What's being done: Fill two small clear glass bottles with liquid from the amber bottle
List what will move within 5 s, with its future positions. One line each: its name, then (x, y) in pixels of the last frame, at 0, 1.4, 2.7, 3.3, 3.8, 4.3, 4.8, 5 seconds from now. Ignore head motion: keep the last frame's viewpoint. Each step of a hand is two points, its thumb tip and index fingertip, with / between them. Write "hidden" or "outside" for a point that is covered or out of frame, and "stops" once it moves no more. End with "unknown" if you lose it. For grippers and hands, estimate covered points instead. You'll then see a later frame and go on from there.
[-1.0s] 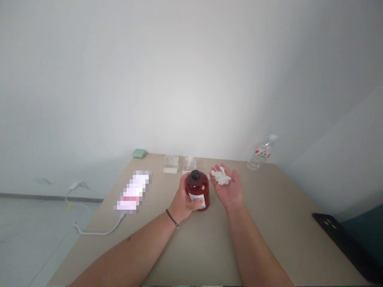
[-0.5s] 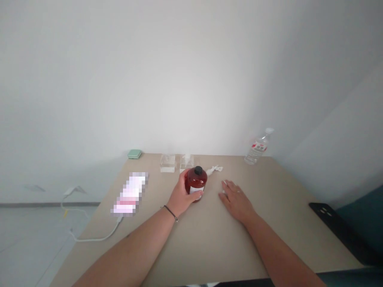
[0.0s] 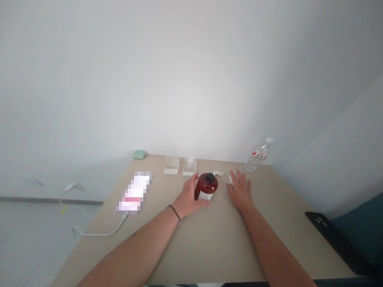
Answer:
small clear square glass bottle: (172, 165) (171, 184) (170, 215) (172, 214) (172, 214) (171, 246) (181, 235) (184, 236)
white pump cap: (216, 172) (242, 190) (184, 202) (183, 204) (183, 204) (186, 223) (194, 214) (193, 214)
left hand: (205, 198)/(197, 173) (177, 190)/(166, 174) (181, 228)/(176, 199) (179, 228)/(175, 198) (180, 229)/(177, 199) (174, 261)/(186, 217) (189, 247)/(180, 214) (191, 241)/(180, 212)
right hand: (229, 183)/(230, 172) (238, 199)/(241, 185) (181, 206)/(181, 199) (197, 201)/(187, 199) (196, 201)/(183, 201) (181, 230)/(172, 220) (189, 224)/(187, 214) (187, 221)/(185, 215)

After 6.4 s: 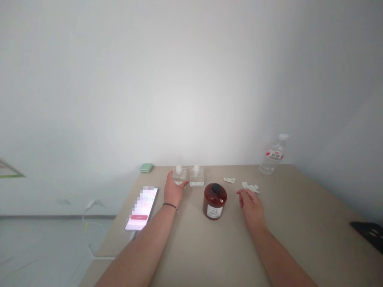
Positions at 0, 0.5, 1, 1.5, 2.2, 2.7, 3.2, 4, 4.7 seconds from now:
amber bottle with black cap: (214, 201) (214, 201) (215, 198) (216, 173) (212, 172) stops
left hand: (186, 180)/(173, 170) (187, 181)/(173, 170) (187, 180)/(174, 170) (187, 180)/(176, 169) (180, 186)/(173, 168) (183, 204)/(179, 180) (136, 232)/(133, 210) (138, 230)/(135, 212) (138, 230)/(137, 215)
right hand: (241, 190)/(237, 193) (237, 190)/(234, 193) (211, 208)/(219, 185) (209, 180)/(223, 167) (206, 183)/(220, 167) (224, 177)/(221, 180) (216, 181)/(221, 190) stops

